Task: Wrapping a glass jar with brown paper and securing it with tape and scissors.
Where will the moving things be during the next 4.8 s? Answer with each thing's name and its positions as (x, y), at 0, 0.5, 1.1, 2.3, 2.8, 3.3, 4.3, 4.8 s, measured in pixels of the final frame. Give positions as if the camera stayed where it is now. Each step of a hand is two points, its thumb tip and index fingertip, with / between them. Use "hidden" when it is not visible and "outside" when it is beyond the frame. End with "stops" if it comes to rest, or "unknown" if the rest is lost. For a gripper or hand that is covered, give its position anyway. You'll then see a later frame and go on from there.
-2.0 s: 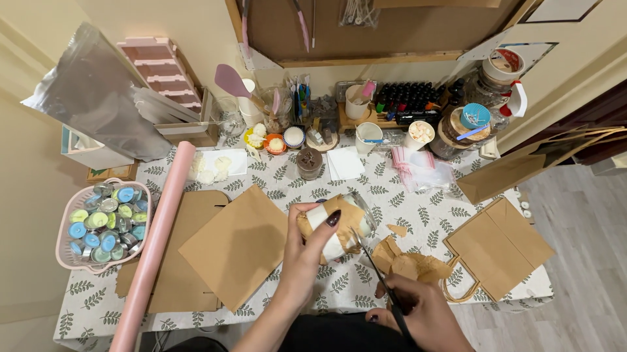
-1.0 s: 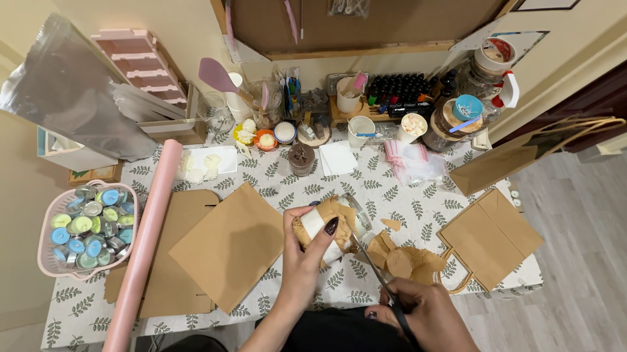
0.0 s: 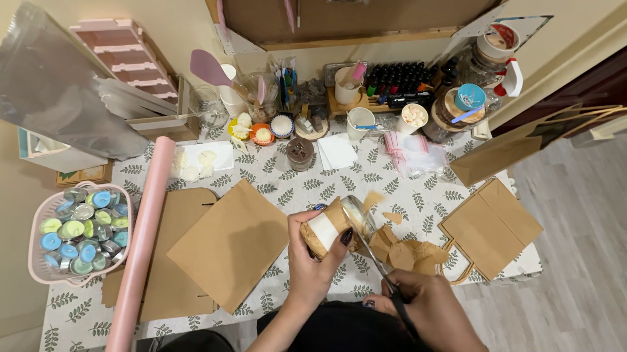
glass jar wrapped in brown paper: (335, 227) (323, 228) (310, 231) (358, 252) (357, 236) (324, 249) (247, 254) (254, 256)
black-handled scissors: (386, 279) (387, 243) (352, 243) hidden (389, 282) (389, 282) (337, 241) (334, 247)
small brown paper scrap: (373, 199) (293, 183) stops
left hand: (344, 239)/(321, 215) (315, 226)/(309, 213) (282, 226)/(307, 215) (345, 259)/(338, 191) (336, 242)/(328, 210) (311, 251)/(309, 221) (214, 252)/(231, 232) (218, 254)/(236, 236)
right hand: (369, 301)/(388, 305) (379, 265)/(390, 264) (352, 257)/(355, 256) (387, 231)/(355, 211) (391, 247)/(387, 201) (397, 230)/(382, 194) (342, 258)/(347, 247) (350, 238)/(350, 236)

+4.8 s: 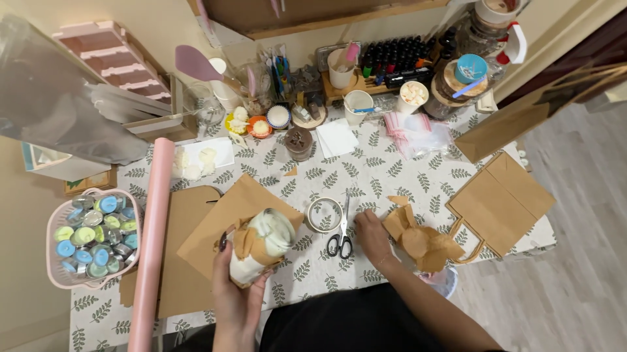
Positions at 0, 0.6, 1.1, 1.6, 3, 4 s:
glass jar wrapped in brown paper: (259, 246) (229, 255) (246, 225) (311, 222) (356, 183) (311, 205)
black-handled scissors: (343, 230) (343, 230) (343, 230) (343, 230) (343, 230) (351, 220)
left hand: (223, 247)/(239, 228) (194, 258)/(210, 238) (218, 213)/(236, 204) (286, 209)/(298, 200) (349, 191)/(338, 139) (282, 195)/(299, 182)
right hand: (357, 221)/(357, 218) (297, 180)/(293, 175) (372, 172)/(371, 162) (406, 191)/(405, 188) (386, 188)/(352, 190) (346, 251)/(357, 235)

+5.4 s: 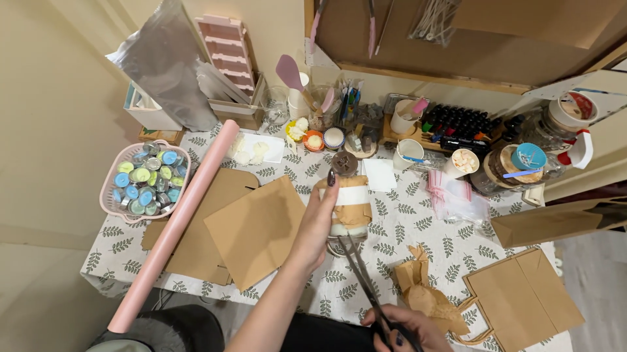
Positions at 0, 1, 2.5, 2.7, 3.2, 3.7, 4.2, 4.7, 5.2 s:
glass jar wrapped in brown paper: (348, 206) (342, 205) (355, 214) (355, 214) (358, 216) (358, 215) (361, 217) (360, 218) (351, 212)
black-handled scissors: (369, 293) (392, 282) (390, 279) (392, 276) (395, 277) (393, 278) (393, 278) (393, 278) (395, 287)
left hand: (333, 184)/(336, 180) (315, 178)/(347, 181) (340, 188)/(346, 180) (338, 185)/(348, 182) (342, 187)/(349, 185) (342, 186)/(352, 185) (346, 191)/(338, 188) (345, 191)/(337, 190) (333, 188)/(345, 180)
right hand: (391, 338)/(369, 321) (422, 305)/(381, 299) (392, 307)/(380, 284) (394, 304)/(384, 284) (396, 304)/(386, 283) (396, 306)/(384, 291) (389, 300)/(391, 301) (387, 298)/(389, 305) (395, 310)/(393, 309)

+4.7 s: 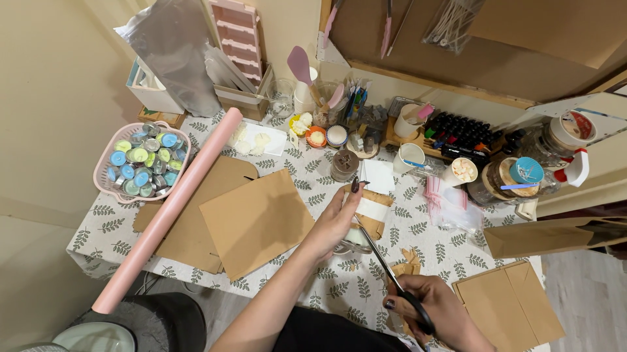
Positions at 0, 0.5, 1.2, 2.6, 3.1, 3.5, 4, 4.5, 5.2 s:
glass jar wrapped in brown paper: (368, 219) (361, 213) (360, 210) (369, 222) (365, 223) (364, 217) (368, 212) (372, 214) (376, 214)
black-handled scissors: (395, 282) (396, 291) (389, 298) (379, 295) (400, 282) (408, 312) (388, 307) (388, 302) (388, 297)
left hand: (358, 191)/(346, 189) (347, 187)/(357, 180) (345, 190)/(350, 177) (358, 209)/(345, 204) (359, 209)/(351, 201) (364, 211)/(352, 188) (366, 209)/(354, 184) (371, 213)/(358, 185) (381, 215)/(357, 184)
right hand: (389, 301)/(390, 308) (397, 314)/(394, 313) (372, 320)/(384, 317) (363, 303)/(377, 306) (397, 287)/(385, 299) (409, 323)/(391, 322) (384, 331)/(371, 329) (378, 318)/(368, 312) (370, 308)/(370, 304)

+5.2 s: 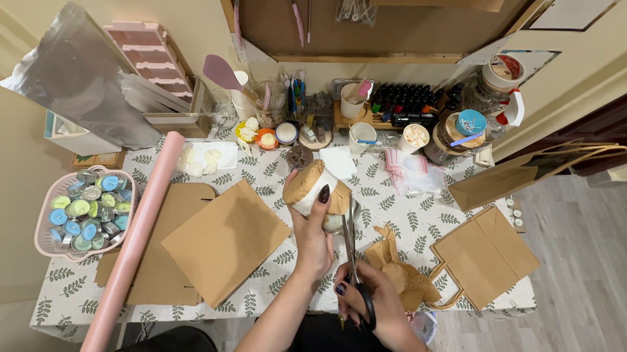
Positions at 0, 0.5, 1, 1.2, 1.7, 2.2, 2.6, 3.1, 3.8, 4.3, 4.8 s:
glass jar wrapped in brown paper: (318, 196) (315, 195) (313, 197) (312, 197) (315, 200) (330, 208) (324, 209) (329, 211) stops
black-handled scissors: (353, 271) (354, 266) (351, 264) (348, 267) (373, 274) (367, 266) (368, 265) (372, 267) (374, 270) (373, 269) (369, 269)
left hand: (319, 196)/(296, 171) (322, 197)/(291, 170) (314, 196)/(289, 174) (310, 196)/(290, 173) (295, 183)/(328, 175) (312, 189)/(346, 184) (311, 192)/(341, 173) (316, 195)/(337, 195) (325, 200)/(343, 184) stops
right hand: (336, 287)/(338, 283) (337, 281)/(342, 283) (336, 281)/(345, 287) (338, 287)/(341, 290) (385, 299)/(365, 295) (369, 296)/(364, 291) (367, 298)/(374, 296) (366, 291)/(371, 293) (370, 297)/(373, 299) (369, 294)/(371, 299) (367, 292)/(372, 299)

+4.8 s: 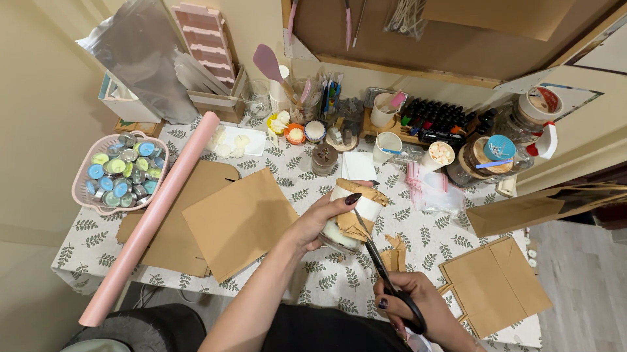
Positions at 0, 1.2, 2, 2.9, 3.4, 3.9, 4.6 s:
glass jar wrapped in brown paper: (353, 215) (331, 206) (332, 214) (337, 210) (321, 192) stops
black-handled scissors: (383, 275) (399, 217) (402, 222) (408, 215) (360, 277) (354, 258) (352, 244)
left hand: (354, 202)/(370, 186) (332, 204)/(318, 171) (344, 212)/(320, 184) (351, 207)/(327, 177) (324, 185)/(299, 169) (325, 188)/(299, 172) (321, 188)/(296, 173)
right hand: (378, 297)/(382, 305) (369, 226)/(380, 213) (370, 228)/(385, 215) (378, 224)/(385, 215) (340, 295)/(350, 292) (334, 273)/(353, 266) (332, 262)/(351, 257)

